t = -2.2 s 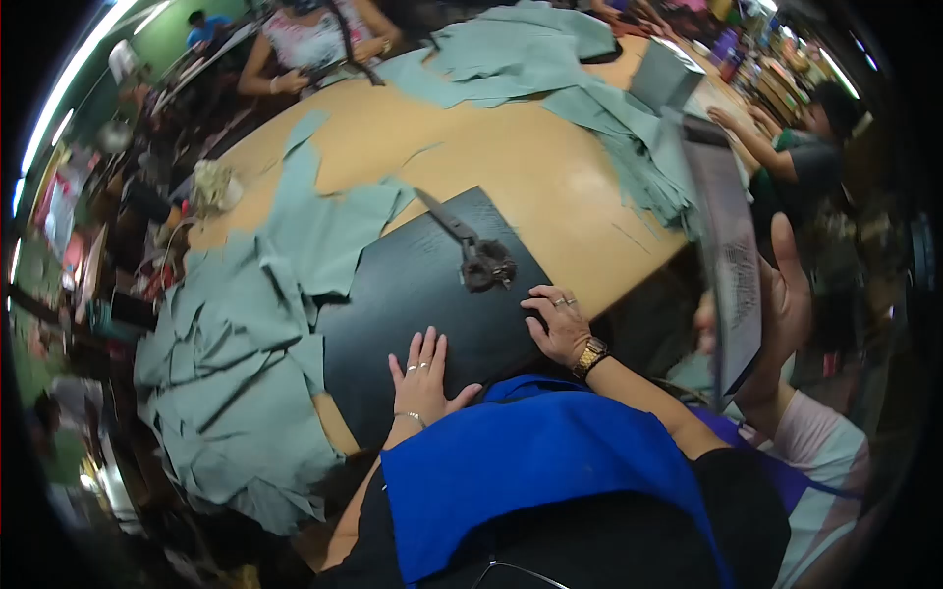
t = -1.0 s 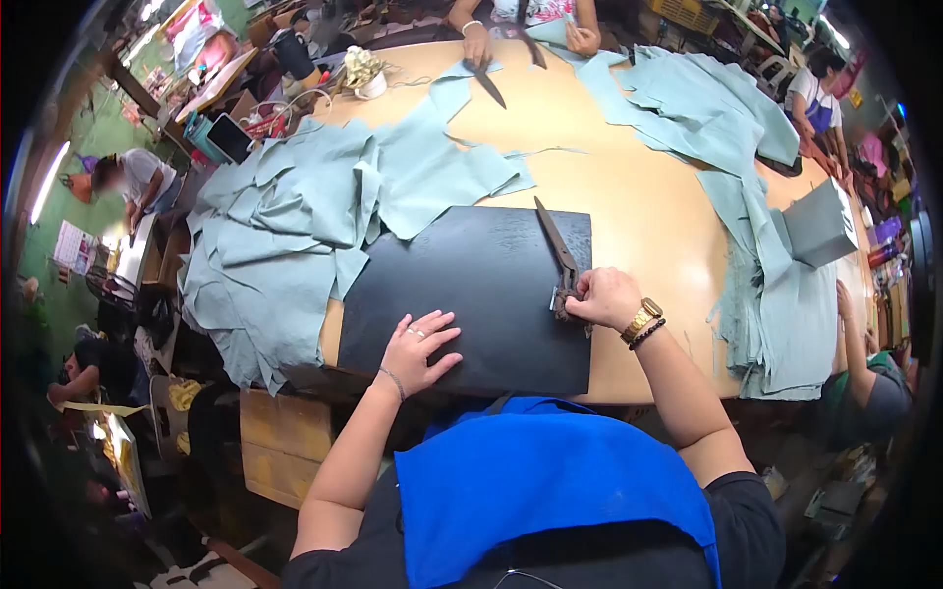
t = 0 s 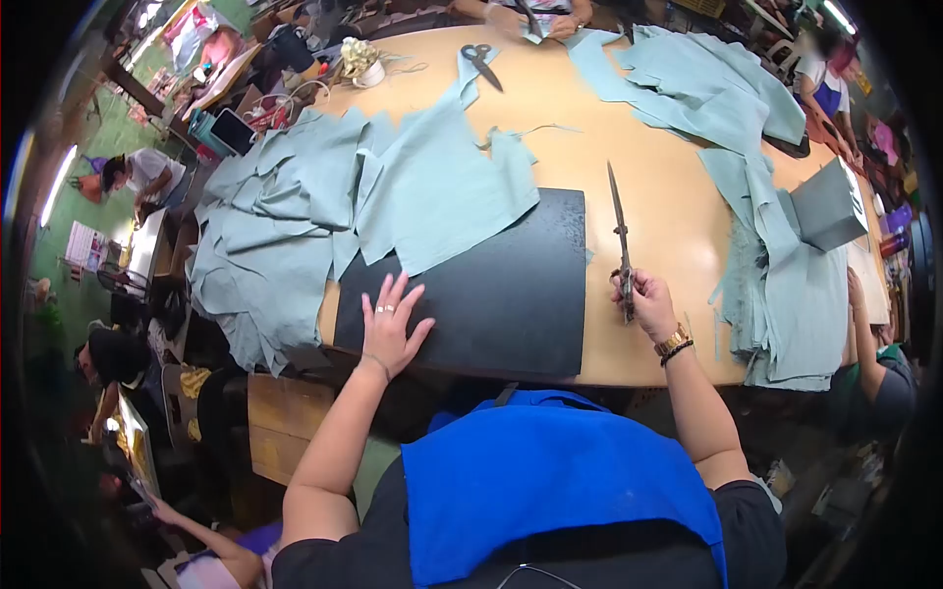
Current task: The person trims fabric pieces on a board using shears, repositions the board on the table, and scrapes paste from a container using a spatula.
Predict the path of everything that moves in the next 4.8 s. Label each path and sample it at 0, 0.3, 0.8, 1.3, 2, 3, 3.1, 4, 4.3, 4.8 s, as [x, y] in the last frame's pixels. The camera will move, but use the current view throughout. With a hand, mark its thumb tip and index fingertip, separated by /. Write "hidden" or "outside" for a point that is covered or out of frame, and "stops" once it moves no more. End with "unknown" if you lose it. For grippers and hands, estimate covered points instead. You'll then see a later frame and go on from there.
large dark metal shears: [623, 250] [628, 247] [635, 263] [644, 252] [640, 264] [638, 286] [637, 285] [641, 296] stops
pale green fabric piece with curved cutout: [435, 194] [447, 190] [455, 273] [459, 266] [459, 266] [459, 266] [459, 266] [459, 261] [450, 247] [453, 268]
green-topped stool: [377, 465] [377, 465] [377, 465] [395, 491] [407, 472] hidden hidden hidden hidden hidden
left hand: [430, 321]/[421, 287] [479, 275]/[456, 230] [424, 371]/[413, 330] [372, 465]/[347, 450] [408, 480]/[393, 466] [397, 444]/[394, 436] [390, 438]/[388, 430] [460, 310]/[448, 258] [447, 334]/[448, 279] [440, 335]/[442, 284]
right hand: [617, 281]/[614, 282] [622, 276]/[619, 280] [637, 292]/[627, 297] [630, 283]/[627, 287] [629, 285]/[627, 293] [630, 302]/[626, 303] [632, 303]/[627, 302] [608, 350]/[628, 331] outside outside

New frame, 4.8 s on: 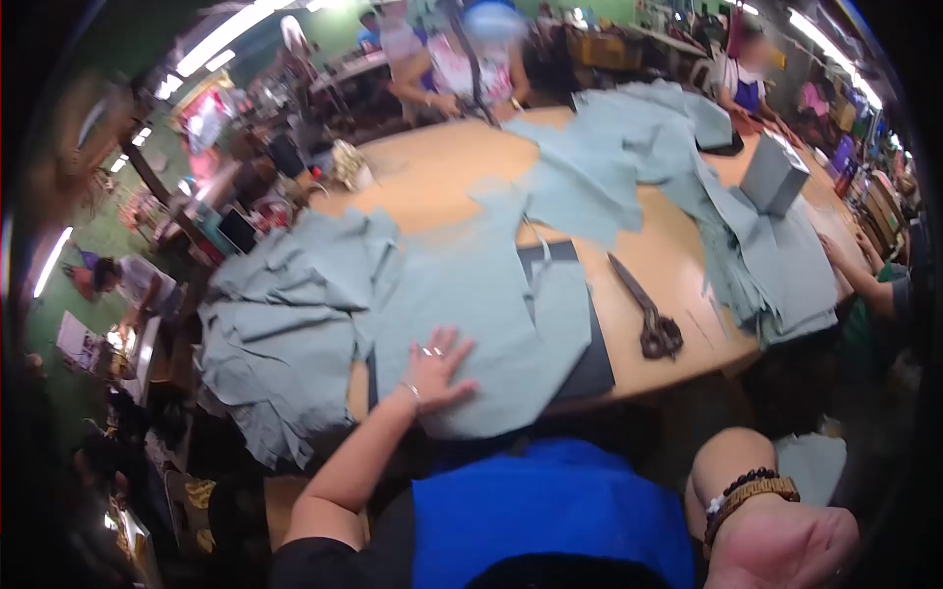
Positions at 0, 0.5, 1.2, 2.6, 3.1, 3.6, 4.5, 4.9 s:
pale green fabric piece with curved cutout: [471, 331] [484, 330] [452, 321] [459, 329] [465, 315] [471, 301] [461, 319] [457, 325]
left hand: [475, 386]/[467, 341] [463, 297]/[443, 264] [502, 332]/[488, 284] [522, 394]/[516, 343] unknown

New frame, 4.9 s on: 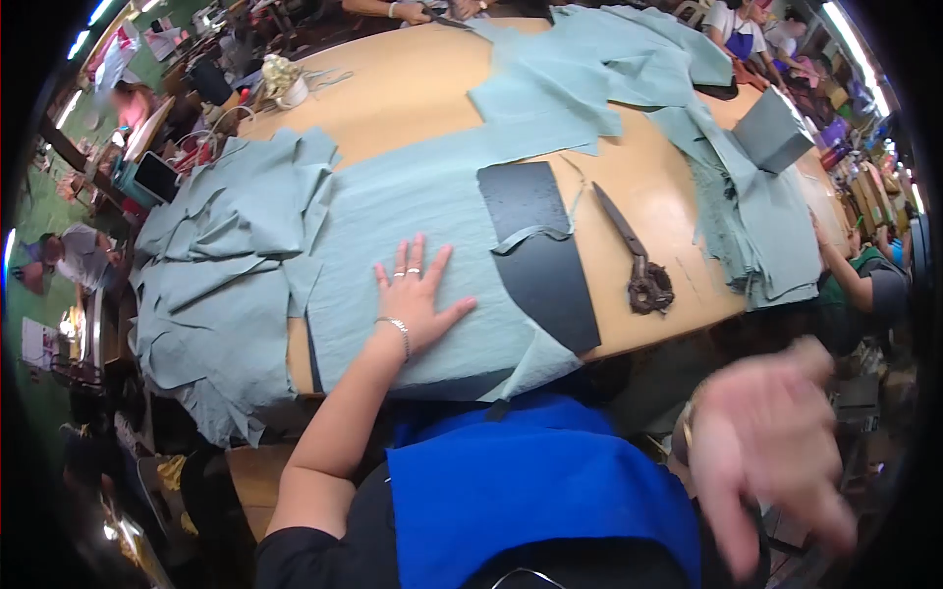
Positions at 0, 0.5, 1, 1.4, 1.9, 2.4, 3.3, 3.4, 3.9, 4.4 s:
large dark metal shears: [637, 253] [640, 255] [574, 353] [549, 339] [547, 337] [547, 335] [558, 338] stops
pale green fabric piece with curved cutout: [410, 265] [407, 264] [406, 263] [419, 271] [420, 272] [422, 273] [441, 272] [444, 271] [447, 273] [451, 275]
left hand: [472, 306]/[444, 247] [495, 359]/[487, 296] [473, 324]/[485, 297] [486, 350]/[502, 323] unknown
right hand: [727, 537]/[797, 474] [651, 295]/[658, 286] [598, 400]/[603, 404] [564, 365]/[558, 381] [551, 368]/[546, 374] [553, 362]/[553, 373] [563, 370]/[563, 380] stops

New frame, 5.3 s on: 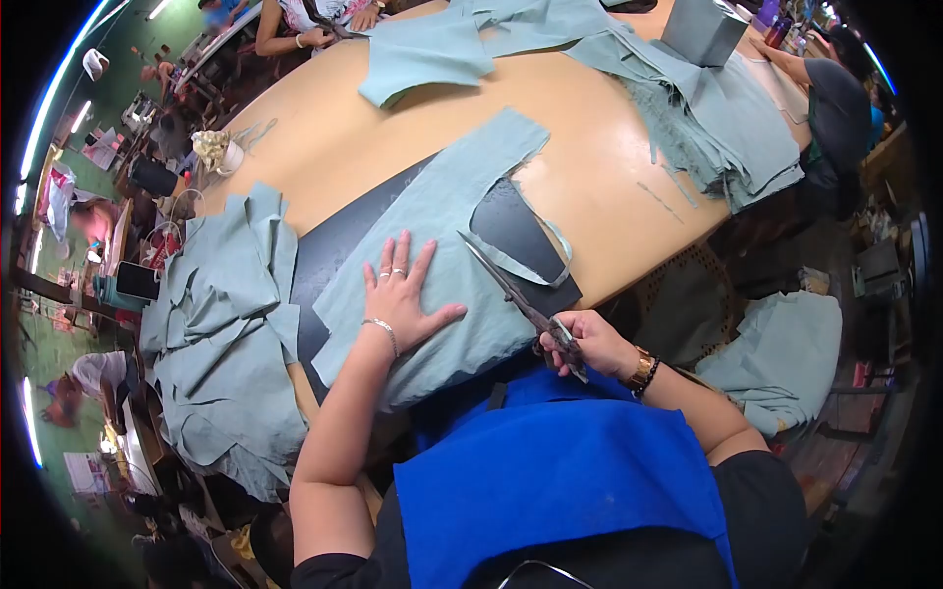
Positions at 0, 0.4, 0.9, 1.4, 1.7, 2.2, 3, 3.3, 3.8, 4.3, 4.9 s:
pale green fabric piece with curved cutout: [424, 287] [428, 287] [442, 281] [446, 289] [448, 294] hidden hidden [469, 291] [472, 295] [479, 297] [483, 300]
left hand: [463, 314]/[430, 244] [460, 308]/[431, 251] [462, 296]/[445, 224] unknown

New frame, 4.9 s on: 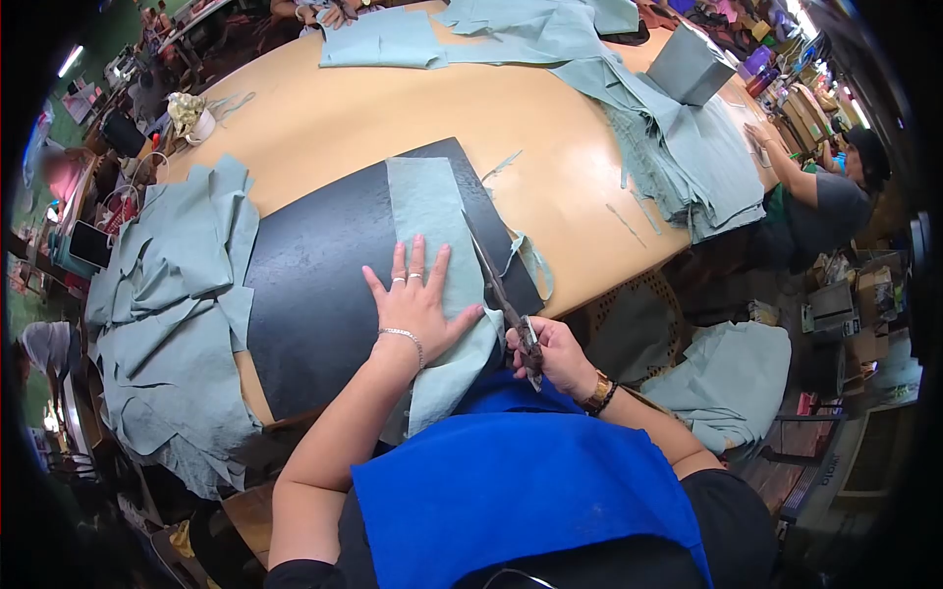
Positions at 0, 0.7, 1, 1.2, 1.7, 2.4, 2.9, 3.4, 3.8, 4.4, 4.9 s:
large dark metal shears: [504, 305] [505, 296] [510, 300] [510, 297] [508, 294] [509, 292] [538, 302] [541, 286] [554, 284] [546, 281] [540, 278]
pale green fabric piece with curved cutout: [446, 302] hidden hidden hidden [458, 315] [462, 315] [434, 327] [429, 330] hidden hidden hidden
right hand: [511, 339]/[505, 342] [513, 328]/[509, 336] [515, 335]/[512, 341] [517, 328]/[511, 333] [515, 327]/[507, 332] [514, 324]/[511, 334] [564, 323]/[565, 345] [579, 315]/[584, 319] [592, 311]/[594, 313] [585, 310]/[582, 310] [576, 302]/[573, 305]

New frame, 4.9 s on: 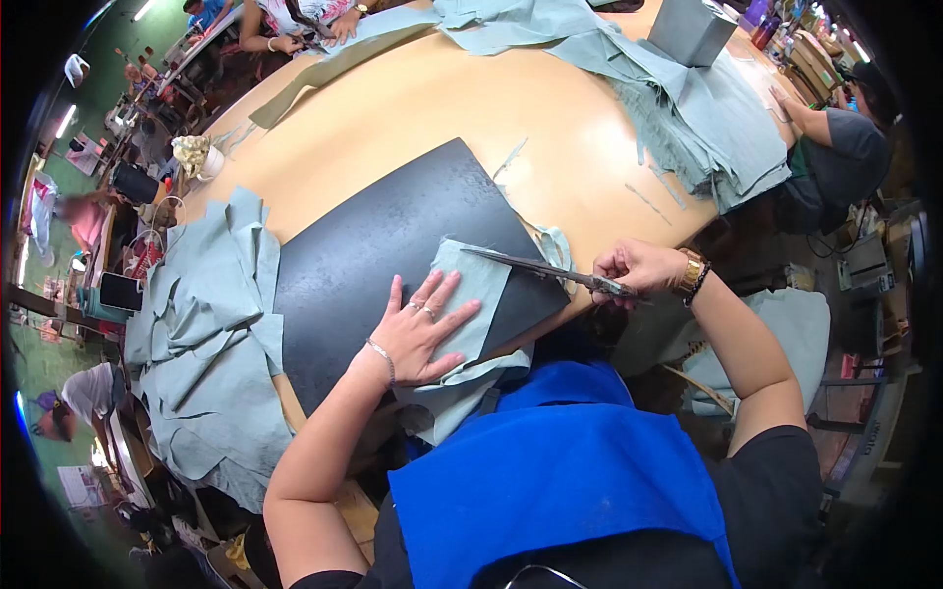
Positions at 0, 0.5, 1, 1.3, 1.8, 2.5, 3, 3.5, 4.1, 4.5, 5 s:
large dark metal shears: [560, 274] [547, 270] [538, 260] [612, 196] [633, 187] [633, 187] [633, 187] [627, 182] [612, 246] [558, 324] [553, 320]
pale green fabric piece with curved cutout: hidden hidden hidden [422, 306] [386, 316] [381, 274] [292, 242] [278, 267] [284, 283] stops
right hand: [600, 295]/[598, 298] [584, 293]/[584, 292] [576, 279]/[581, 284] [635, 236]/[641, 228] [444, 353]/[411, 307] [440, 291]/[446, 230] [424, 321]/[430, 266] [651, 205]/[646, 188] [632, 285]/[632, 289] [591, 350]/[590, 359] [580, 355]/[587, 360]

